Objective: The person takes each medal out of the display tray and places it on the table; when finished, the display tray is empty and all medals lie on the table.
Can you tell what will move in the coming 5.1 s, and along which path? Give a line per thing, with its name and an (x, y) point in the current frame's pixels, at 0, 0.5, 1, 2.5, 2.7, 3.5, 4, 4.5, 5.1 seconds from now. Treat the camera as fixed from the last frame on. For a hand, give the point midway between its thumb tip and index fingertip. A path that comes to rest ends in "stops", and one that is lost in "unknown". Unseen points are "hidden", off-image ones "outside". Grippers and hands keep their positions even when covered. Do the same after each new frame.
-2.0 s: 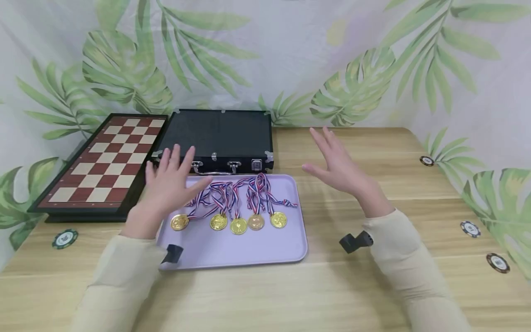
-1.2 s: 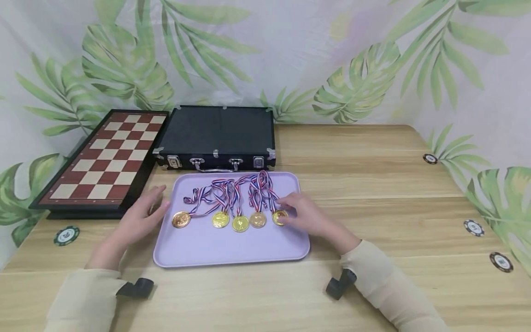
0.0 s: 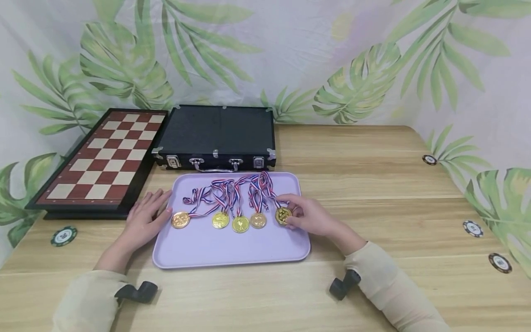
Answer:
gold medal with striped ribbon: (284, 217) (295, 194) (325, 150) (337, 149) (334, 163) (320, 191) (316, 192) stops
right hand: (271, 210) (283, 191) (314, 147) (326, 148) (324, 160) (306, 189) (301, 190) (289, 183) (246, 218)

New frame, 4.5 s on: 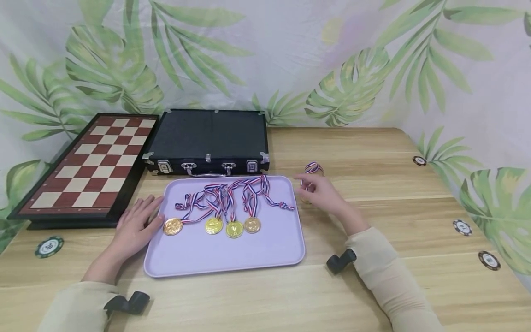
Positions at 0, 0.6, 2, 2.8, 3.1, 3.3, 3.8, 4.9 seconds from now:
bronze medal with striped ribbon: (252, 225) (252, 225) (300, 185) (369, 135) (356, 122) (347, 137) (329, 183) (326, 198)
right hand: (283, 186) (240, 222) (287, 184) (357, 132) (343, 123) (336, 135) (317, 181) (309, 193)

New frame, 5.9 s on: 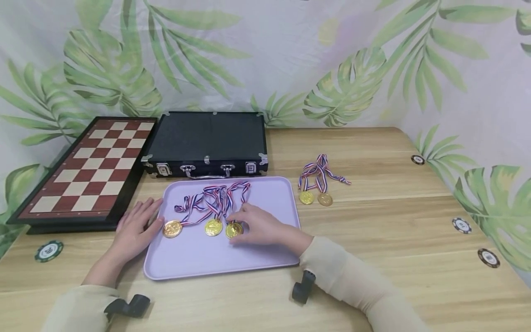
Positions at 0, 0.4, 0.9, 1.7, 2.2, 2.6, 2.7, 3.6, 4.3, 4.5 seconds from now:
gold medal with striped ribbon: (234, 230) (234, 231) (239, 231) (329, 184) (384, 144) (363, 143) (361, 141) (355, 176) (353, 195) (352, 196)
right hand: (221, 230) (223, 229) (225, 230) (317, 181) (373, 144) (350, 141) (348, 139) (343, 174) (341, 194) (340, 195)

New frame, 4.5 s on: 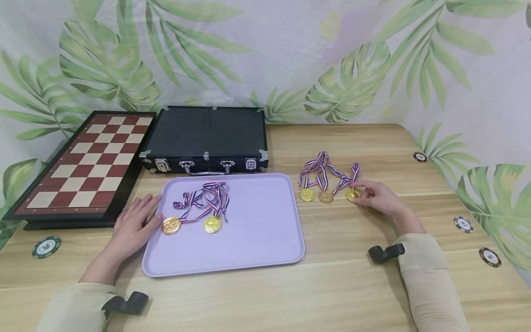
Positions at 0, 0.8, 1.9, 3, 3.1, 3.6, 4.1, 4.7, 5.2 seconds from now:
gold medal with striped ribbon: (212, 224) (212, 224) (215, 224) (281, 203) (295, 195) (384, 164) (406, 153) (387, 138) (372, 181)
right hand: (341, 193) (245, 193) (205, 225) (272, 198) (287, 192) (374, 161) (397, 149) (377, 138) (363, 178)

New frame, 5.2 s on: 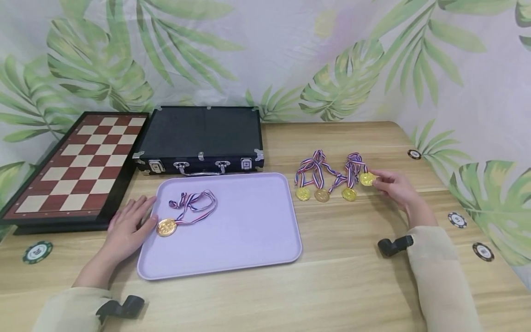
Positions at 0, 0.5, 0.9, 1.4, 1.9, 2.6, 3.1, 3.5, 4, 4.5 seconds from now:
gold medal with striped ribbon: (368, 179) (367, 191) stops
bronze medal with striped ribbon: (166, 227) (166, 227) (166, 227) (166, 227) (166, 227) (166, 227) (166, 232) (180, 238) (192, 230) (196, 227)
right hand: (359, 176) (359, 188) (359, 188) (312, 168) (194, 210) (161, 225) (165, 231) (185, 232) (179, 229) (184, 226)

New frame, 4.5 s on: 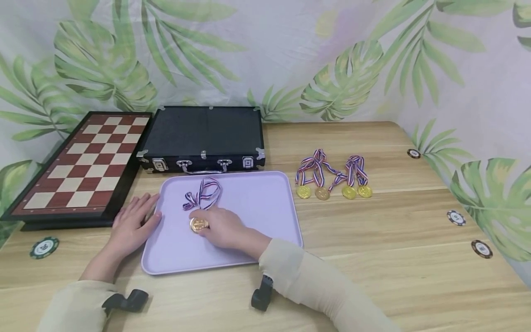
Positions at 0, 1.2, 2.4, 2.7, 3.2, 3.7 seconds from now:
bronze medal with striped ribbon: (198, 224) (349, 163) (395, 136) (384, 167) (381, 190) (381, 191)
right hand: (187, 223) (339, 162) (382, 135) (373, 166) (370, 187) (368, 189)

